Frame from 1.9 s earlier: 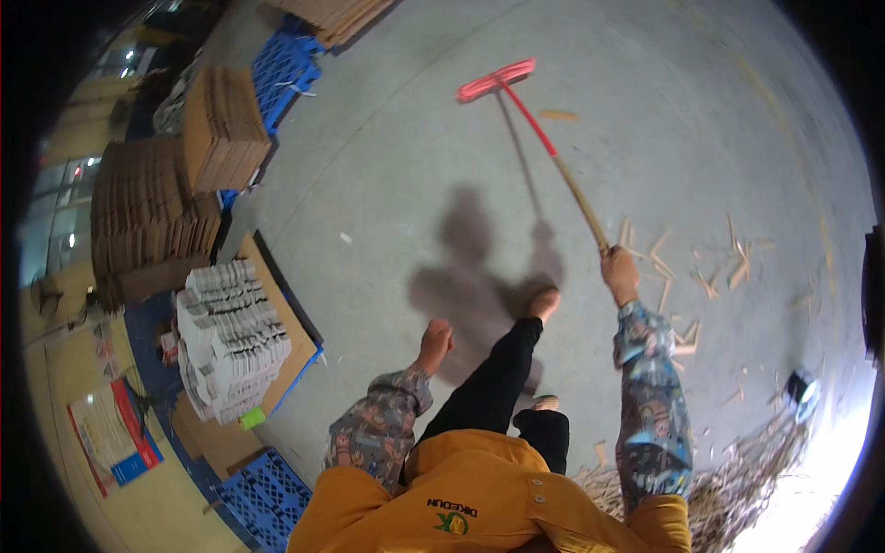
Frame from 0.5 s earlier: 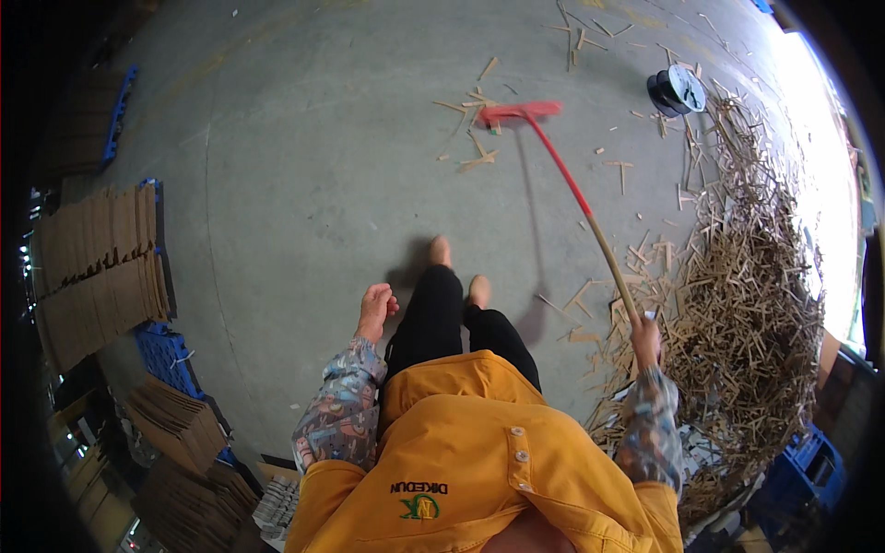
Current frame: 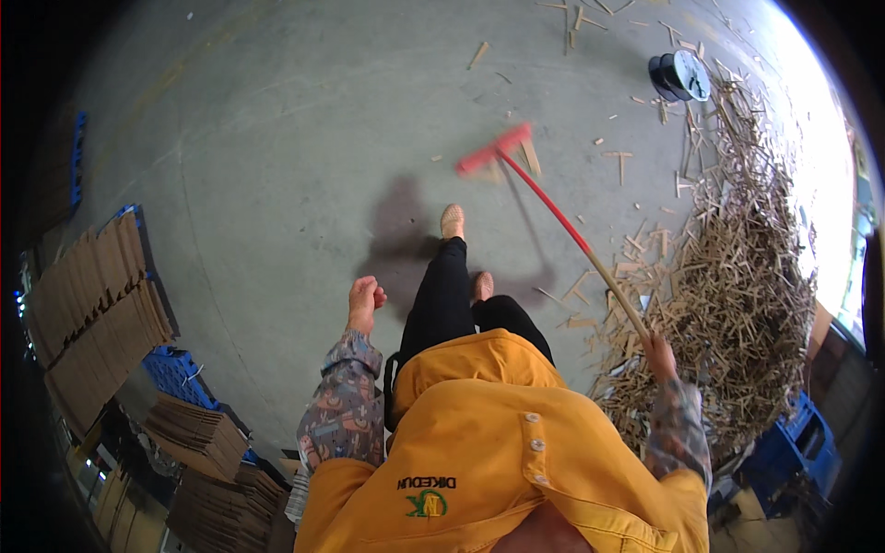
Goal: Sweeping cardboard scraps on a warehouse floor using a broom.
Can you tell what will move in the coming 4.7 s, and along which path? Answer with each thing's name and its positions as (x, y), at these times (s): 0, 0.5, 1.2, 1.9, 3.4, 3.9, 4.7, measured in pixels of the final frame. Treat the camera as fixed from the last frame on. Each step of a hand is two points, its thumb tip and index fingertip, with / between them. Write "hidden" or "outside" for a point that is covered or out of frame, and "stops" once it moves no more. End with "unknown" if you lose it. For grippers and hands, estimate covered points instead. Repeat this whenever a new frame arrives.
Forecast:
red broom with wooden handle: (570, 229) (651, 268) (650, 47) (698, 247) (768, 156) (819, 178) (838, 230)
left hand: (376, 281)/(377, 279) (414, 196)/(415, 195) (466, 111)/(460, 113) (577, 30)/(572, 32) (758, 173)/(746, 171) (805, 184)/(804, 183) (828, 236)/(827, 234)
right hand: (646, 340)/(650, 347) (671, 389)/(668, 400) (673, 119)/(670, 132) (655, 320)/(640, 332) (770, 184)/(767, 186) (814, 180)/(812, 178) (832, 232)/(833, 223)

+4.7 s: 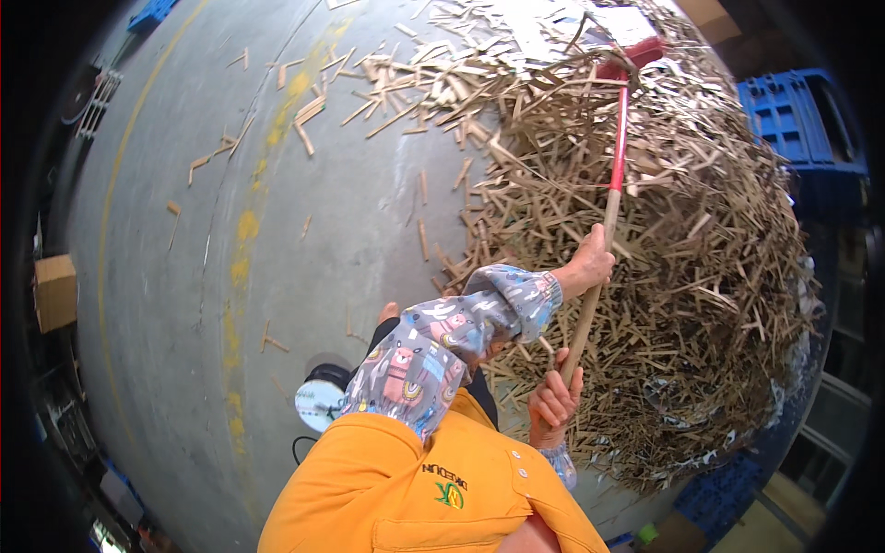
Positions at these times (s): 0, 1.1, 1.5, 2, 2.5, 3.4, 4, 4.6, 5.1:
red broom with wooden handle: (617, 177) (560, 108) (296, 139) (283, 106) (486, 9) (237, 95) (162, 160) (238, 37) (221, 43)
left hand: (608, 258)/(604, 246) (574, 208)/(563, 198) (351, 160)/(353, 165) (312, 129)/(316, 135) (495, 51)/(499, 55) (287, 89)/(288, 91) (197, 151)/(195, 157) (286, 12)/(288, 13) (264, 34)/(261, 42)
right hand: (577, 371)/(561, 352) (540, 329)/(546, 336) (410, 189)/(422, 181) (353, 88)/(355, 78) outside (350, 1)/(350, 5) (188, 115)/(191, 119) outside outside

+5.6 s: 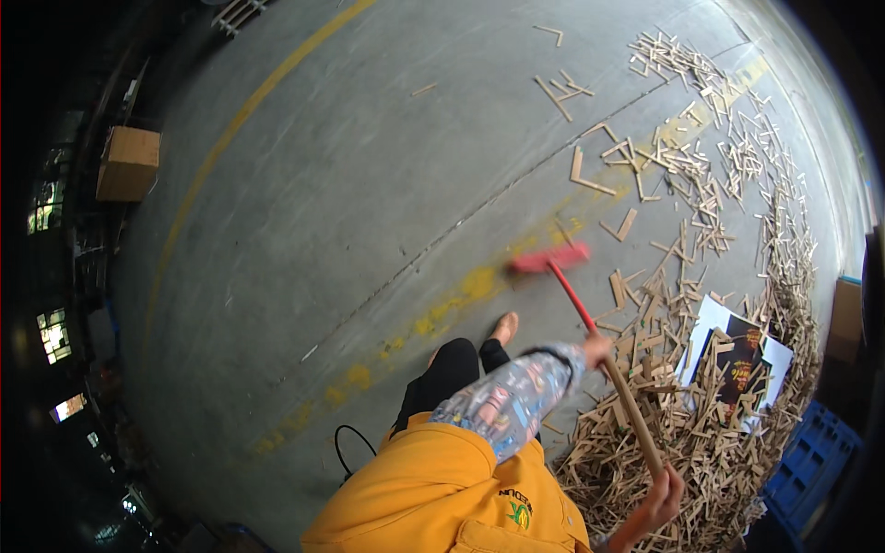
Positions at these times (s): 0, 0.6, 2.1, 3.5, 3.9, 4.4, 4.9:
red broom with wooden handle: (588, 322) (525, 120) outside (613, 60) (633, 31) (622, 23) (672, 0)
left hand: (610, 341)/(604, 343) (561, 162)/(568, 165) (377, 49)/(381, 54) outside outside outside outside
right hand: (669, 475)/(667, 469) (626, 273)/(624, 280) outside (624, 78)/(632, 96) (628, 50)/(626, 64) (645, 38)/(651, 50) (678, 11)/(680, 22)

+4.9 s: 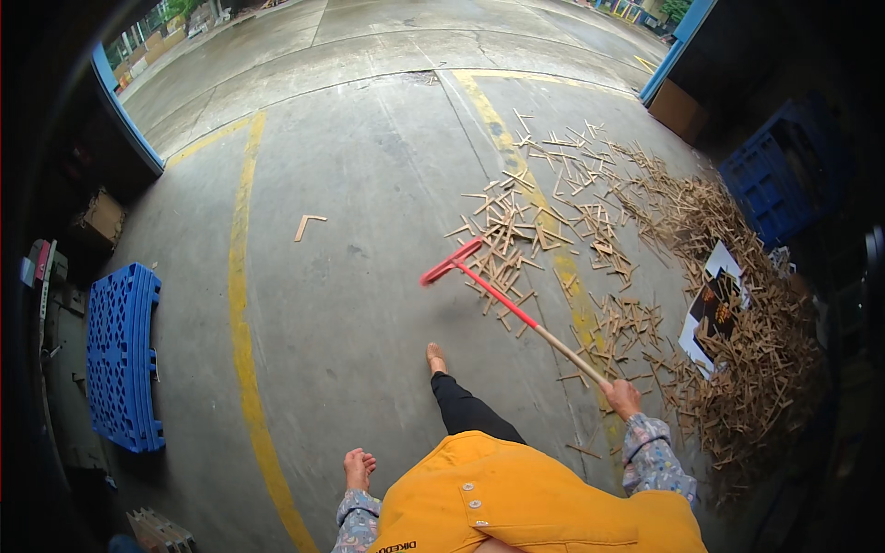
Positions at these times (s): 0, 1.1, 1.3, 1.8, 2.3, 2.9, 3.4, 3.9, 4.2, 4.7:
red broom with wooden handle: (520, 314) (324, 194) (398, 209) (529, 230) (439, 272) (402, 250) (593, 180) (479, 213) (482, 182) (535, 156)
left hand: (360, 454)/(361, 450) (262, 314)/(265, 315) (272, 298)/(275, 299) (311, 200)/(314, 201) (354, 162)/(357, 166) (380, 141)/(382, 146) (397, 122)/(396, 127) (435, 121)/(434, 126) (454, 104)/(454, 109) (457, 92)/(457, 97)
right hand: (604, 384)/(615, 391) (381, 210)/(395, 216) (470, 227)/(488, 236) (504, 306)/(501, 323) (351, 343)/(338, 358) (318, 269)/(297, 270) (563, 203)/(549, 209) (415, 211)/(399, 217) (434, 180)/(420, 185) (483, 149)/(471, 149)

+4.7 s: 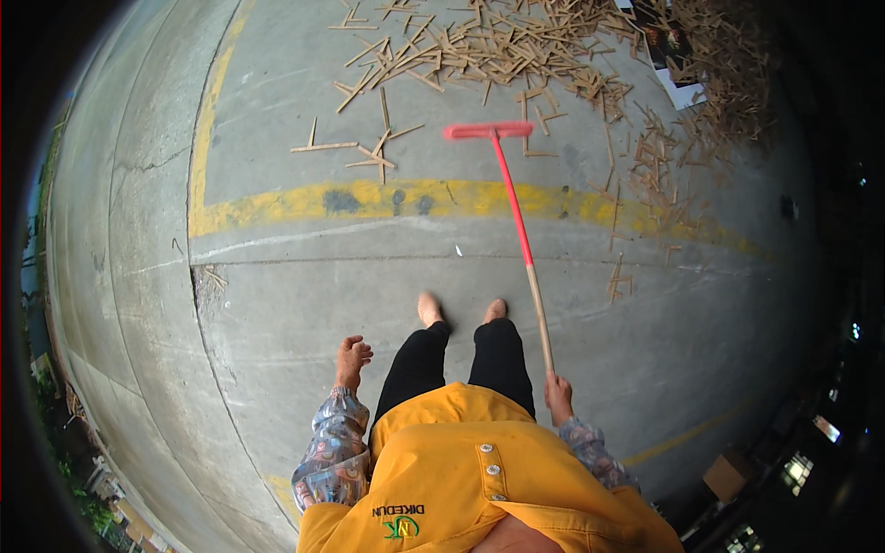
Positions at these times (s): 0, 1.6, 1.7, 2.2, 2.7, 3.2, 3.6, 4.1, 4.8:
red broom with wooden handle: (524, 242) (523, 167) (524, 117) outside (409, 50) outside outside outside outside
left hand: (360, 344)/(362, 338) (419, 132)/(416, 136) (416, 122)/(413, 126) (408, 77)/(407, 83) (451, 59)/(452, 65) (473, 0)/(477, 5) outside (371, 40)/(373, 42) outside
right hand: (549, 369)/(546, 384) (595, 281)/(591, 297) (568, 218)/(581, 232) outside/(502, 4) outside/(554, 1) outside unknown

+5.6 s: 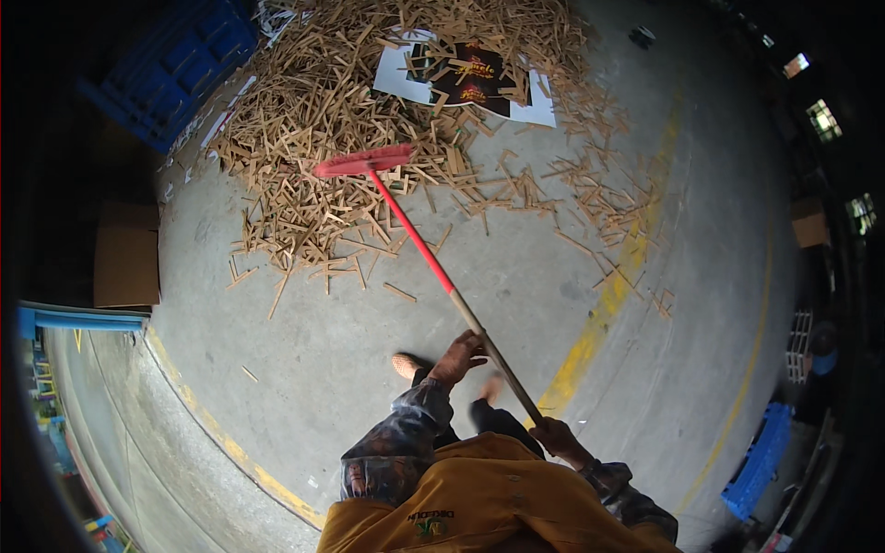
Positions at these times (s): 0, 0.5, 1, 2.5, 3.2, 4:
red broom with wooden handle: (442, 276) (578, 373) (594, 213) (630, 391) (659, 354) (684, 309)
left hand: (481, 337)/(487, 333) (455, 369)/(454, 369) (517, 311)/(512, 310) (602, 338)/(598, 337) (600, 336)/(595, 334) (682, 313)/(676, 311)
right hand: (529, 438)/(531, 442) (585, 476)/(588, 480) (610, 301)/(614, 312) (641, 476)/(643, 482) (674, 462)/(663, 460) (707, 406)/(706, 414)

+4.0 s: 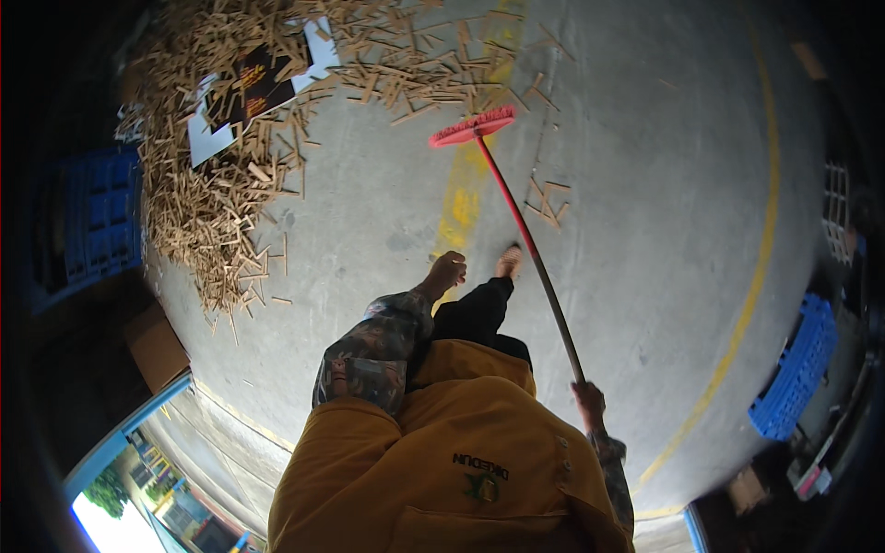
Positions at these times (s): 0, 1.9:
red broom with wooden handle: (526, 232) (360, 8)
left hand: (464, 267)/(465, 262) (424, 152)/(422, 155)
right hand: (574, 385)/(582, 394) (430, 37)/(446, 45)

